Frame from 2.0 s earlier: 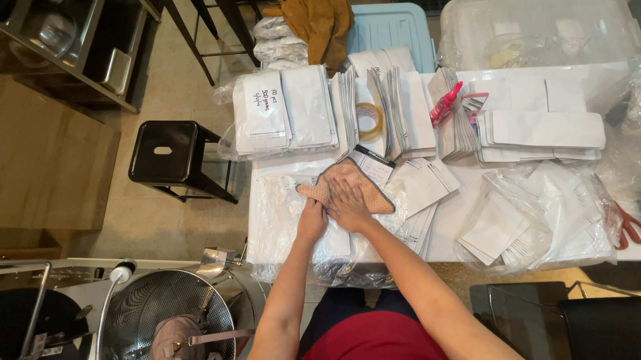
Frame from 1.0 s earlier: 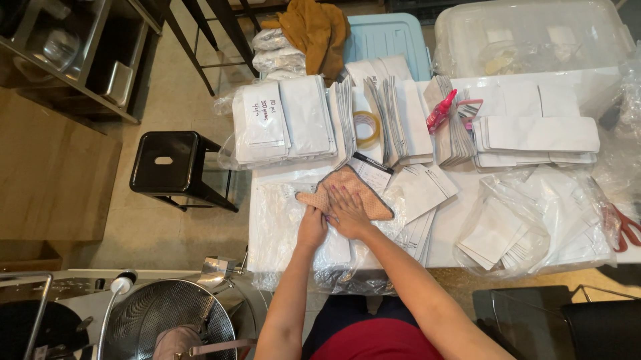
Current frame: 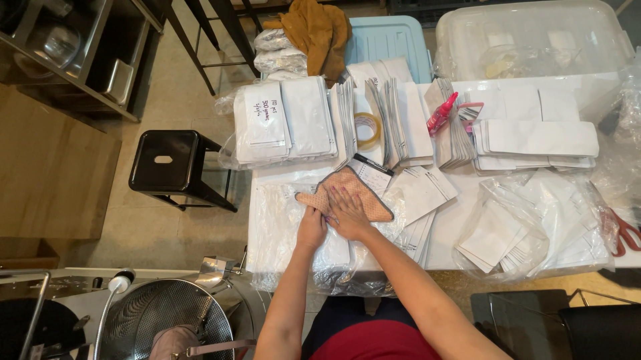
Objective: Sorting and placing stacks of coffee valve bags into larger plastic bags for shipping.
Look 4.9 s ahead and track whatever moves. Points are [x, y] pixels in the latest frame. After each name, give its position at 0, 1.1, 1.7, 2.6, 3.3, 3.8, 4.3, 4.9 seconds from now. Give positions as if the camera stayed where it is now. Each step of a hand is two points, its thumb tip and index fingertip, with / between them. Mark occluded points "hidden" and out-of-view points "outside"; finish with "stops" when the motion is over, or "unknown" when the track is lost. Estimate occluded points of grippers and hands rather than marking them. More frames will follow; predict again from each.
peach cloth with dark trim: [347, 193] [345, 191] [345, 192] [345, 192] [346, 192] [372, 223] [404, 256] [401, 235]
left hand: [322, 216]/[325, 208] [321, 215]/[324, 208] [320, 215]/[324, 208] [321, 215]/[324, 210] [321, 215]/[324, 207] [323, 215]/[327, 205] [321, 211]/[328, 203] [403, 252]/[404, 227]
right hand: [327, 219]/[327, 196] [326, 218]/[326, 195] [326, 218]/[326, 195] [327, 219]/[326, 196] [326, 218]/[326, 196] [356, 252]/[353, 242] [411, 249]/[408, 255] [419, 225]/[398, 218]

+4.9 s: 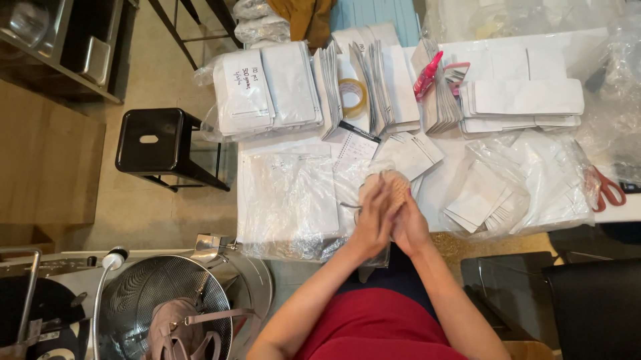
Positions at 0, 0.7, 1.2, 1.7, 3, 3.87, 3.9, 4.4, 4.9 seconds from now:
peach cloth with dark trim: [385, 190] [441, 188] [441, 196] stops
large clear plastic bag: [316, 208] [316, 208] [318, 210] [322, 207] [336, 197] [241, 246] [233, 247] [288, 200] [322, 192]
left hand: [391, 213]/[391, 189] [319, 235]/[323, 223] [258, 252]/[235, 254] [255, 247]/[250, 242] [326, 236]/[328, 233] [228, 299]/[228, 291] [227, 304]/[225, 300] [288, 232]/[294, 214] [342, 198]/[351, 188]
right hand: [407, 189]/[387, 183] [429, 197]/[443, 185] [398, 208]/[402, 198] [372, 214]/[374, 212] [339, 245]/[338, 229] [304, 224]/[302, 228] [305, 217]/[301, 224] [334, 192]/[330, 197] [408, 198]/[413, 201]

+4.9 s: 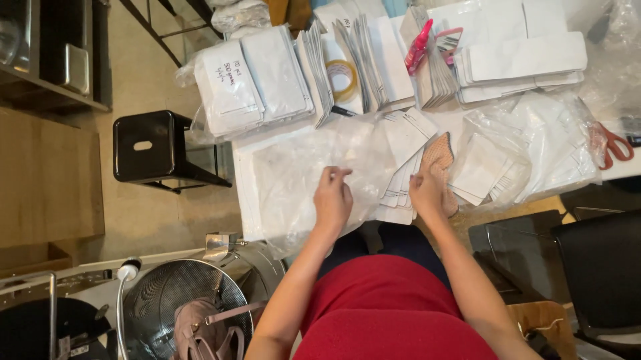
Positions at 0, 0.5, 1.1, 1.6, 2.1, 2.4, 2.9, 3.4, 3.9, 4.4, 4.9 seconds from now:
large clear plastic bag: [320, 180] [326, 183] [326, 183] [317, 187] [316, 188] [314, 183] [322, 185] [323, 193] [350, 180] [357, 220] [316, 207]
loose stack of white coffee bags: [403, 162] [407, 157] [403, 156] [394, 157] [402, 161] [403, 159] [375, 169] [388, 182] [442, 147] [415, 135] [387, 156]
left hand: [341, 186]/[349, 174] [360, 177]/[367, 165] [350, 172]/[361, 159] [348, 173]/[354, 158] [348, 175]/[351, 163] [353, 163]/[348, 160] [378, 184]/[372, 179] [390, 180]/[377, 171] [341, 180]/[342, 167] [353, 205]/[334, 171] [393, 180]/[376, 135]
right hand: [410, 175]/[415, 177] [399, 164]/[416, 174] [396, 154]/[399, 160] [398, 168]/[417, 152] [409, 166]/[418, 147] [406, 162]/[415, 143] [381, 140]/[401, 112] [380, 137]/[394, 113] [429, 138]/[422, 129] [405, 133]/[414, 116] [382, 152]/[375, 151]

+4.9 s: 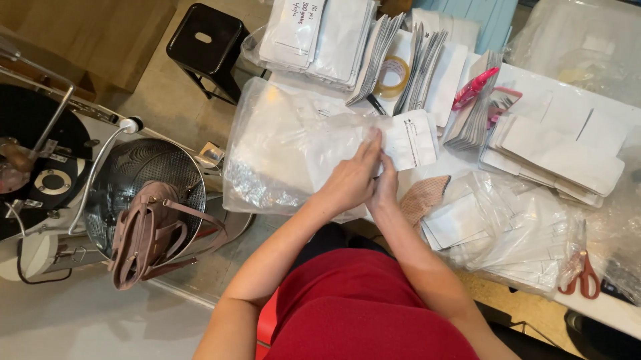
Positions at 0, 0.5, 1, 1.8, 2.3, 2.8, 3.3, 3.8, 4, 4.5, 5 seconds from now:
large clear plastic bag: [295, 155] [295, 169] [324, 180] [319, 160] [322, 152] [309, 148] [307, 140] [312, 127] [303, 105] [281, 118] [287, 118]
loose stack of white coffee bags: [376, 148] [326, 165] [320, 177] [426, 169] [435, 178] [407, 160] stops
left hand: [370, 173]/[381, 129] [365, 157]/[376, 128] [366, 217]/[371, 202] [247, 127]/[254, 132] [255, 119]/[259, 116] [251, 113]/[256, 114] [238, 98]/[242, 101] [226, 83]/[234, 84] [195, 68]/[200, 68] [200, 106]/[205, 109] [167, 97]/[179, 102]
right hand: [381, 152]/[376, 148] [377, 161]/[367, 154] [367, 187]/[353, 178] [433, 173]/[426, 162] [432, 173]/[467, 178] [421, 129]/[426, 120] [402, 120]/[401, 123] [418, 134]/[412, 117] [424, 139]/[423, 123] [350, 157]/[346, 152] [412, 128]/[404, 115]

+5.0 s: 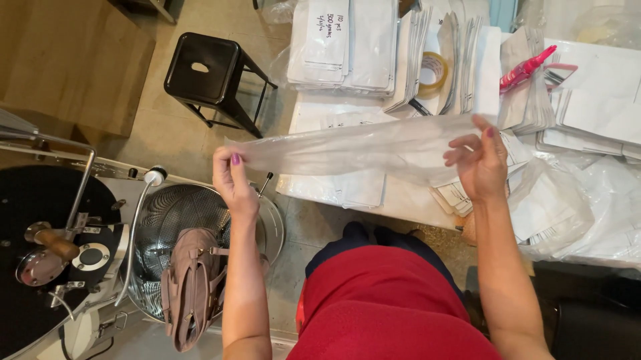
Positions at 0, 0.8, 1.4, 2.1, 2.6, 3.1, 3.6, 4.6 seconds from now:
large clear plastic bag: [361, 148] [381, 170] [380, 177] stops
left hand: [235, 154]/[245, 156] [294, 127]/[296, 129] [305, 136]/[306, 140] [311, 133]/[307, 126] [360, 134]/[355, 119] [373, 134]/[373, 132] [371, 137]/[373, 137] [403, 101]/[412, 89]
right hand: [490, 131]/[478, 119] [478, 120]/[473, 127] [459, 163]/[466, 168] [412, 124]/[413, 112] [424, 94]/[427, 85] [423, 98]/[426, 85] [423, 99]/[424, 86] [428, 101]/[426, 90]

